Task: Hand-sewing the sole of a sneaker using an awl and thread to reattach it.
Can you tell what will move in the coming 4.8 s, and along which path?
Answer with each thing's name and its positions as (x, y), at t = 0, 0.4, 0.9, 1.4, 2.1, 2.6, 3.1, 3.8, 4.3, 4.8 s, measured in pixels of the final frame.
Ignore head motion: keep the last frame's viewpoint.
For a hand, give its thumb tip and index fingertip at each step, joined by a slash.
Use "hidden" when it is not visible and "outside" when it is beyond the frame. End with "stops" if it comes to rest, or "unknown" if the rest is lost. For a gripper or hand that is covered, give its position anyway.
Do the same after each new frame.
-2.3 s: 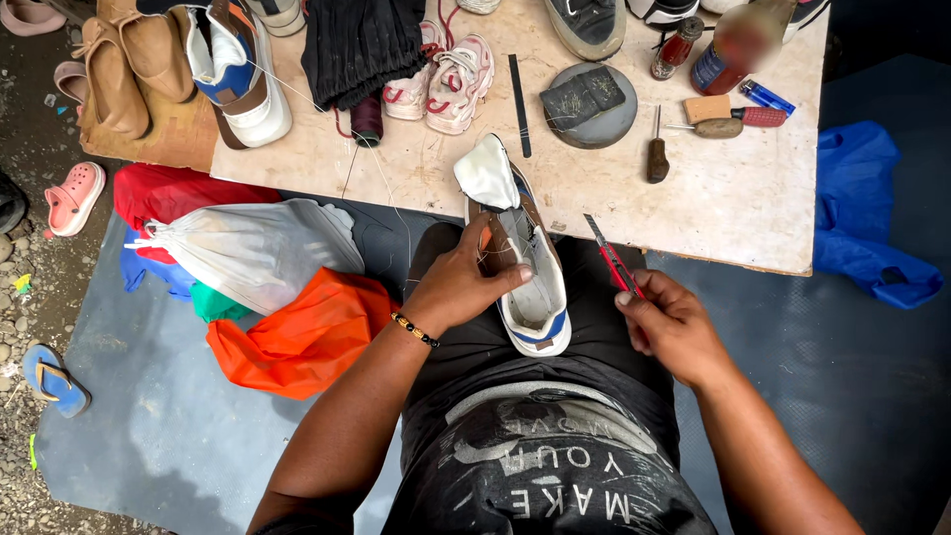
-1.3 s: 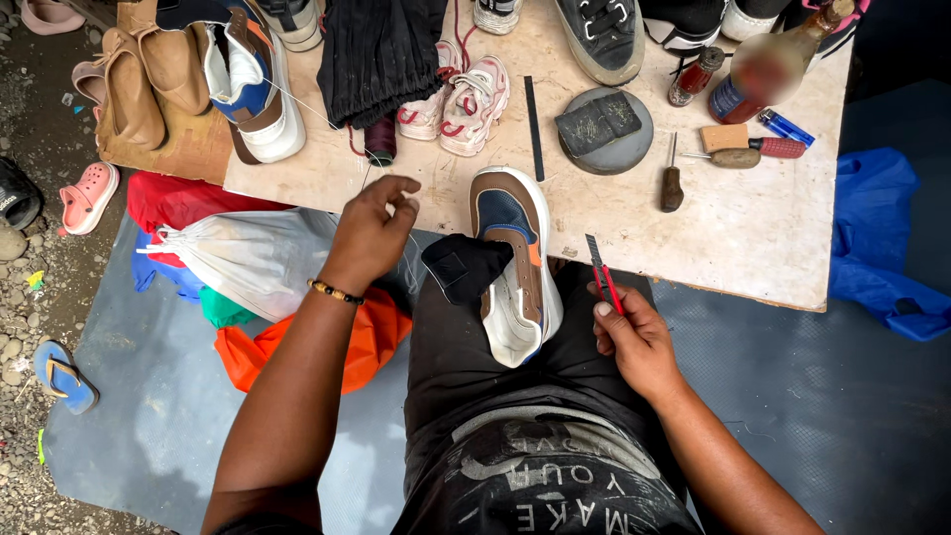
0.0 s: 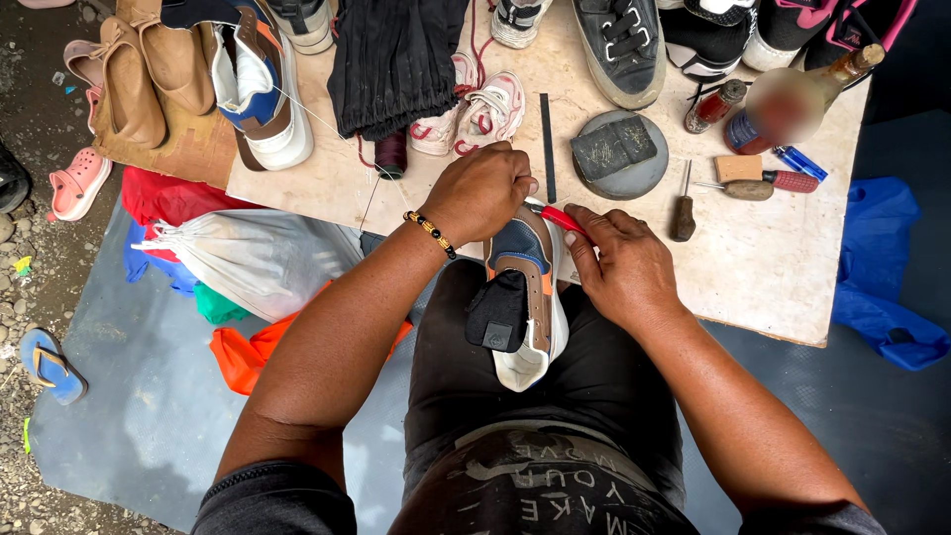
brown, blue and white sneaker: (523, 294) (523, 294) (523, 294) (523, 294) (549, 288) (552, 399) (560, 409) stops
red utility knife: (557, 217) (552, 204) (613, 208) (595, 196) (639, 230) stops
awl with dark wooden handle: (684, 213) (684, 213) (684, 213) (684, 213) (701, 249) (723, 322) (662, 352) (650, 346) (644, 359) (639, 362)
left hand: (526, 179)/(515, 190) (532, 176)/(523, 185) (445, 158)/(437, 163) (463, 247)/(456, 219) (502, 321)/(511, 280) (545, 353)/(569, 336) (648, 308)/(649, 301) (638, 300)/(636, 297) (637, 302)/(634, 296) (641, 309)/(638, 302)
right hand: (571, 236)/(569, 212) (562, 224)/(559, 202) (606, 231)/(606, 198) (594, 222)/(605, 204) (690, 255)/(707, 224) (709, 327)/(714, 297) (638, 351)/(654, 317) (631, 343)/(641, 312) (652, 346)/(627, 320) (643, 348)/(622, 322)

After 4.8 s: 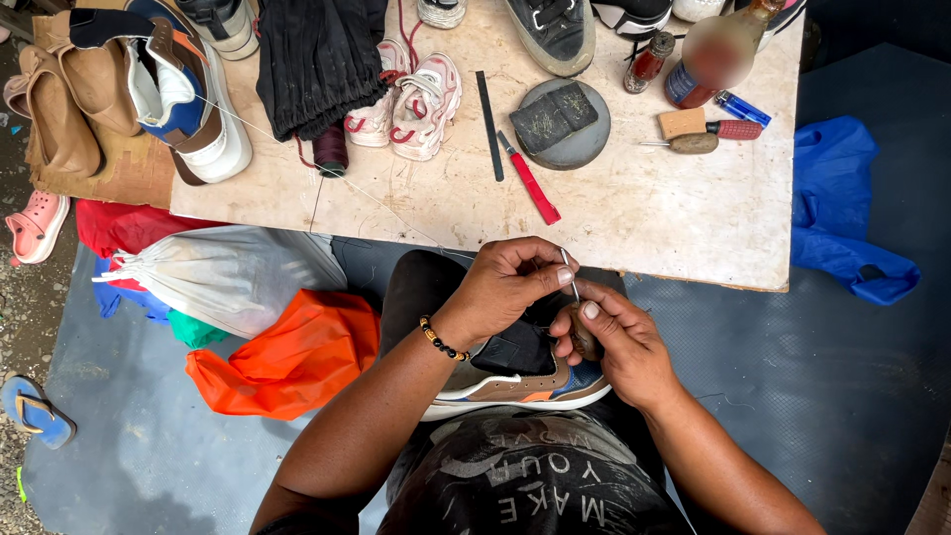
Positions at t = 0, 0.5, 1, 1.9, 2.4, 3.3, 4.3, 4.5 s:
awl with dark wooden handle: (582, 324) (581, 327) (580, 324) (585, 330) (582, 328) (582, 309) (620, 239) (614, 198)
left hand: (575, 271)/(573, 265) (574, 277)/(577, 271) (570, 272)/(568, 269) (574, 276)/(572, 274) (570, 274)/(567, 273) (570, 272)/(574, 266) (541, 180)/(550, 159) (551, 166)/(569, 130)
right hand: (584, 310)/(564, 288) (581, 312)/(560, 288) (576, 313)/(566, 291) (589, 309)/(560, 289) (586, 310)/(557, 290) (571, 312)/(569, 281) (617, 241)/(610, 217) (608, 203)/(606, 177)

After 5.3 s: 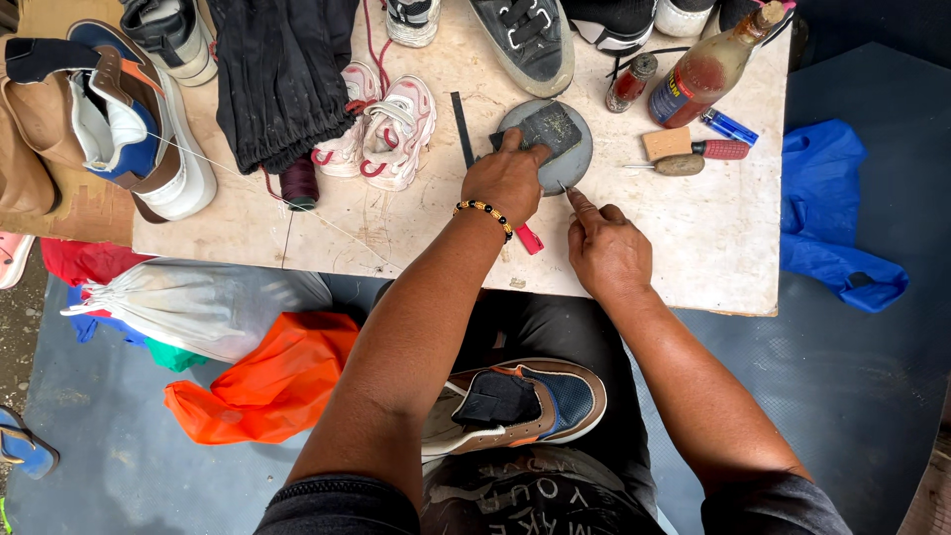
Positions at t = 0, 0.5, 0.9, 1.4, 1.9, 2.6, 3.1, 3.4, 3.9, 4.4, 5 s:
awl with dark wooden handle: (580, 211) (590, 193) (584, 194) (596, 190) (598, 186) (592, 185) (587, 194) (564, 213) (570, 217) (580, 206) (577, 198)

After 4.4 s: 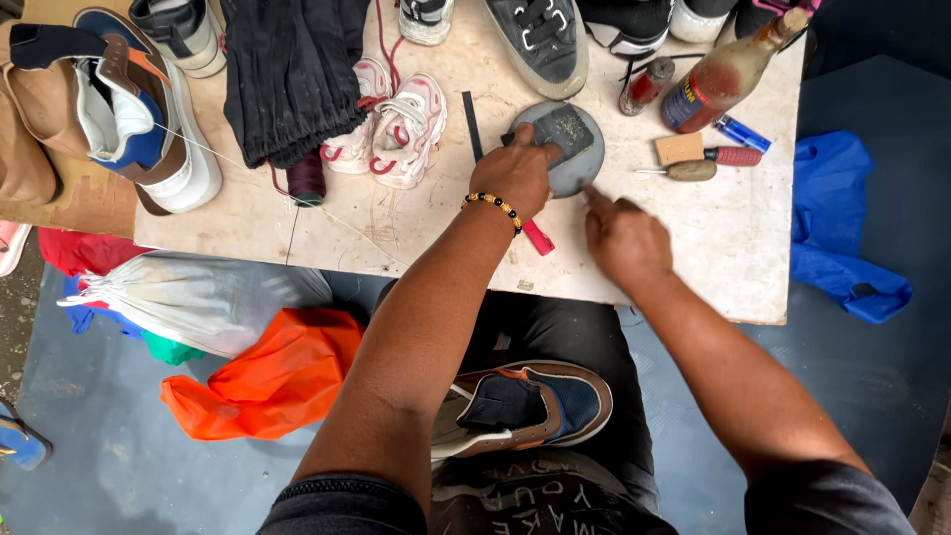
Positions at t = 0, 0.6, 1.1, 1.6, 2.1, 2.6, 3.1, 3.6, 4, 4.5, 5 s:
awl with dark wooden handle: (593, 204) (590, 195) (583, 213) (612, 385) (588, 418) (584, 413) (583, 401) (578, 390) (581, 388) stops
left hand: (547, 187)/(556, 154) (547, 189)/(556, 153) (548, 189)/(560, 149) (579, 333)/(585, 311) (569, 378)/(569, 376) (573, 377)/(573, 371) (573, 370)/(578, 360) (556, 361)/(565, 355) (554, 358)/(565, 353) (557, 354)/(573, 340) (556, 346)/(558, 342)
right hand: (597, 207)/(590, 180) (592, 212)/(586, 183) (589, 222)/(584, 198) (616, 361)/(587, 335) (599, 396)/(561, 373) (593, 397)/(559, 378) (588, 395)/(558, 371) (573, 402)/(557, 364) (577, 397)/(559, 362) (569, 388)/(575, 357) (562, 384)/(572, 355)

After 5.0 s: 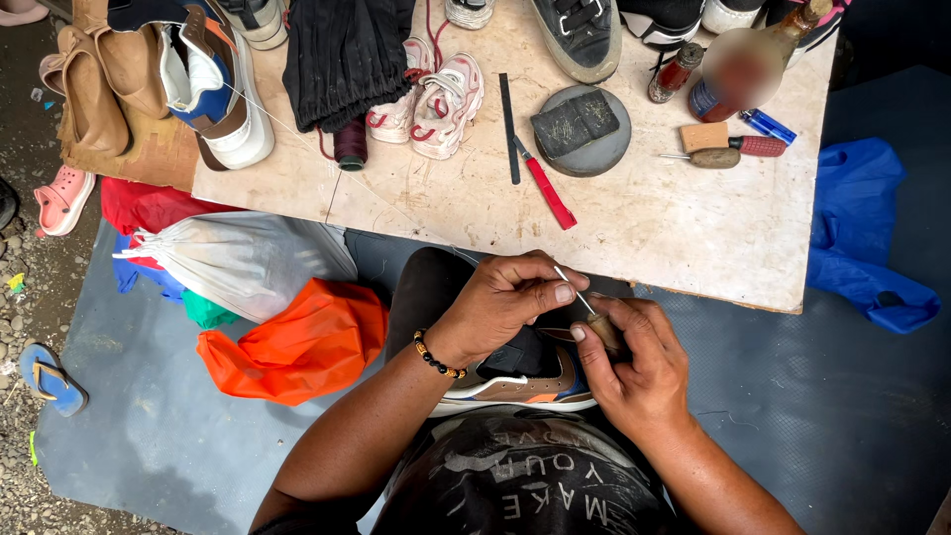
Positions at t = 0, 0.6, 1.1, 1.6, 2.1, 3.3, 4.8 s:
awl with dark wooden handle: (602, 327) (644, 248) (647, 209) (632, 187) (623, 173) (603, 192) (618, 190)
dark folded sandpaper piece: (574, 123) (579, 124) (588, 146) stops
left hand: (576, 292)/(578, 290) (561, 180)/(574, 144) (565, 159)/(571, 160) (578, 172)/(586, 156) (575, 175)/(579, 148) (574, 177)/(579, 145) (558, 176)/(561, 162)
right hand: (579, 327)/(591, 299) (633, 245)/(634, 221) (638, 206)/(637, 180) (625, 194)/(619, 171) (614, 192)/(608, 167) (614, 203)/(607, 177) (614, 207)/(613, 177)

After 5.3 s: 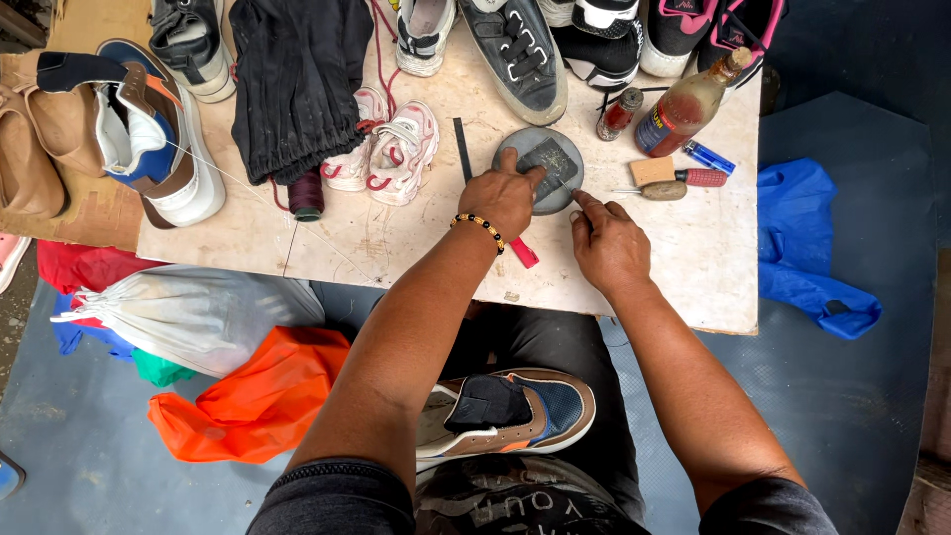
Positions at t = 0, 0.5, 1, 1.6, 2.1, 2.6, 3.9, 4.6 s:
awl with dark wooden handle: (581, 210) (583, 202) (576, 211) (575, 205) (573, 204) (569, 205) (595, 375) (564, 410)
dark folded sandpaper piece: (544, 168) (542, 163) (544, 164) (544, 163) (544, 163) (543, 164) (529, 187) (529, 187)
left hand: (529, 194)/(542, 175) (529, 189)/(541, 171) (530, 190)/(540, 170) (522, 197)/(542, 170) (512, 199)/(540, 170) (512, 199)/(540, 170) (544, 299)/(555, 284) (545, 367)/(548, 356)
right hand: (579, 216)/(576, 192) (574, 222)/(568, 198) (571, 225)/(566, 201) (570, 222)/(564, 200) (561, 227)/(554, 200) (561, 224)/(553, 198) (598, 365)/(573, 327) (568, 407)/(546, 372)

